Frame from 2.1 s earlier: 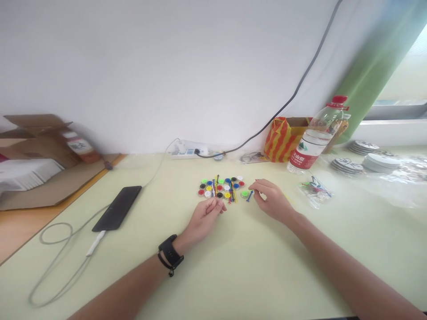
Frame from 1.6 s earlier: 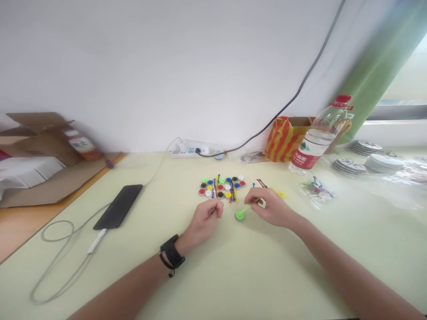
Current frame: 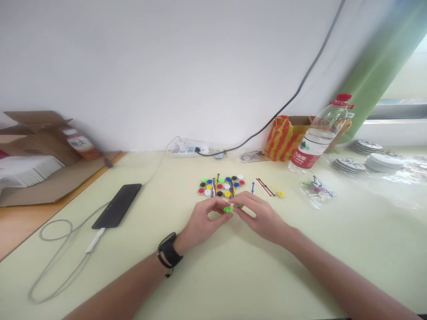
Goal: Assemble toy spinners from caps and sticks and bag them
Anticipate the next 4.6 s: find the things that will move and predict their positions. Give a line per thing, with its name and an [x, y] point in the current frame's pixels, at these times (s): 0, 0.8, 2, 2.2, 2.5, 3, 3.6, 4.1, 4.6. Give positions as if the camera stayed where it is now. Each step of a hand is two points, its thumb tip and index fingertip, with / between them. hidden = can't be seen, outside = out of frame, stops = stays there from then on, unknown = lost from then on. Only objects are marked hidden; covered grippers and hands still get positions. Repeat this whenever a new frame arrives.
green stick: [230, 208] [229, 218] [231, 211] [230, 210] [229, 203] [230, 204] [230, 210] [229, 210] [230, 205]
left hand: [232, 215]/[231, 209] [232, 213]/[229, 212] [228, 208]/[228, 201] [228, 207]/[228, 201] stops
right hand: [239, 210]/[228, 206] [238, 203]/[234, 201] [233, 211]/[234, 204] [235, 210]/[231, 200] [241, 205]/[240, 205] [241, 199]/[241, 212] [233, 211]/[233, 202] [236, 207]/[241, 216] [236, 207]/[238, 207]

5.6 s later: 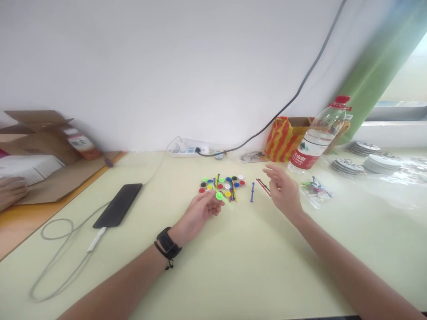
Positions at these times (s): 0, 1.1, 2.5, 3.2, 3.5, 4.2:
green cap: [219, 196] [225, 202] [285, 170] [286, 183] stops
green stick: [220, 196] [225, 204] [285, 169] [287, 182] [287, 186] [287, 186]
left hand: [216, 190]/[218, 200] [223, 197]/[224, 202] [229, 202]/[228, 207] [232, 207]/[228, 211] stops
right hand: [272, 181]/[266, 168] [267, 209]/[265, 210] [280, 174]/[278, 170] [282, 182]/[280, 181] [262, 192]/[255, 193] [260, 186]/[257, 187]

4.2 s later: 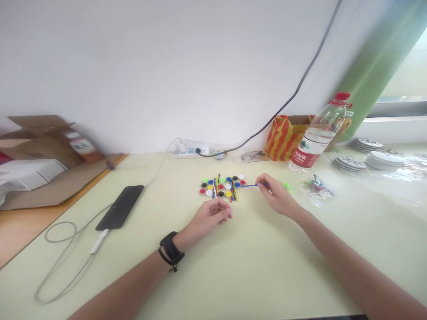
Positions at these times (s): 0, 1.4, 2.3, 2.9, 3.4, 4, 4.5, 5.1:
blue stick: [249, 186] [250, 210] [235, 215] [225, 215] [225, 214] [233, 211] [233, 210] [234, 208]
blue cap: [238, 185] [243, 217] [236, 220] [231, 209] [230, 213] [231, 205] [230, 203] [232, 208]
left hand: [235, 210]/[230, 214] [238, 224]/[238, 210] [239, 226]/[241, 220] [237, 215]/[237, 208] [236, 218]/[232, 216] [232, 212]/[231, 202] [229, 208]/[230, 200] [234, 212]/[233, 205]
right hand: [261, 186]/[259, 187] [249, 205]/[265, 209] [244, 212]/[247, 214] [238, 211]/[238, 210] [240, 214]/[236, 210] [241, 205]/[240, 208] [243, 199]/[255, 220] [236, 210]/[234, 203]

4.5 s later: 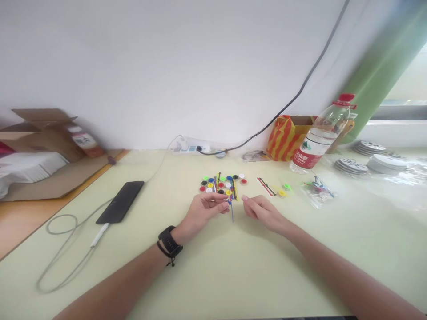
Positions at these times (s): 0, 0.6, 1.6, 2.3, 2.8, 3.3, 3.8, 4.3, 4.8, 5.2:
right hand: [242, 198]/[253, 219] [235, 208]/[233, 202] [241, 208]/[234, 197] [236, 213]/[230, 198] [237, 205]/[248, 214] [237, 211]/[232, 194] [241, 205]/[236, 202] [238, 208]/[236, 202] [239, 209]/[231, 194] [239, 204]/[243, 213]

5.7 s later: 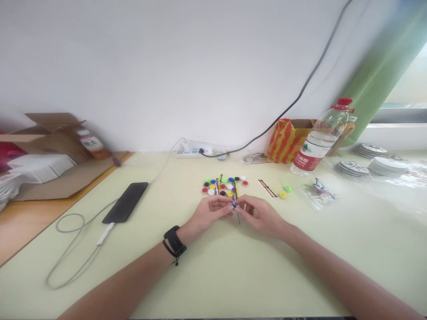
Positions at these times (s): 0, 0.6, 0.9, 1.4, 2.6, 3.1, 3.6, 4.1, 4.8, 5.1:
blue stick: [238, 211] [273, 171] [281, 181] hidden hidden [282, 183] stops
blue cap: [235, 205] [272, 173] [282, 184] hidden hidden [281, 184] stops
white stick: [268, 188] [268, 188] [268, 188] [268, 188] [258, 178] [253, 184] [248, 183] [247, 186] [251, 183] [252, 183]
left hand: [234, 208]/[234, 202] [236, 207]/[235, 205] [236, 209]/[235, 208] [235, 209]/[234, 209] [235, 209]/[234, 210] stops
right hand: [239, 210]/[236, 209] [274, 177]/[276, 180] [285, 186]/[288, 189] [266, 191]/[263, 194] [264, 184]/[263, 187] [264, 189]/[258, 191] [261, 193]/[251, 192] [259, 195]/[251, 194] [256, 196]/[249, 187] [258, 194]/[253, 188]

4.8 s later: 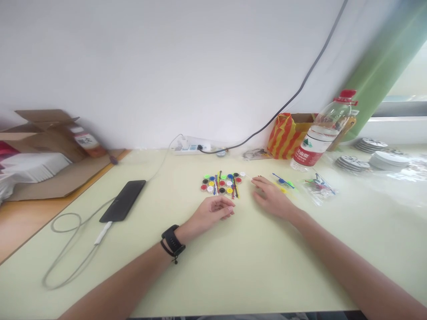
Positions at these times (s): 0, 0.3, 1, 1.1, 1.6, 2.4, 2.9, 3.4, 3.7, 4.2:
white stick: [251, 180] [252, 180] [249, 200] [247, 189] [246, 183] [244, 179] [245, 180] [245, 180] [253, 182] [253, 183]
white cap: [243, 174] [245, 174] [245, 222] [245, 222] [244, 223] [244, 223] [241, 226] stops
red cap: [238, 180] [238, 180] [238, 180] [238, 180] [238, 180] [248, 175] stops
left hand: [236, 208]/[235, 209] [237, 209]/[235, 209] [242, 225]/[240, 206] [243, 229]/[243, 208] [242, 234]/[248, 222] [244, 232]/[250, 219] [243, 233]/[249, 226] [243, 230]/[243, 225] stops
right hand: [255, 193]/[249, 183] [257, 190]/[252, 185] [255, 188]/[260, 201] [255, 185]/[255, 195] [254, 191]/[249, 190] [248, 195]/[243, 182] [248, 194]/[244, 183] [250, 191]/[245, 184] [255, 186]/[252, 184] [254, 188]/[251, 184]

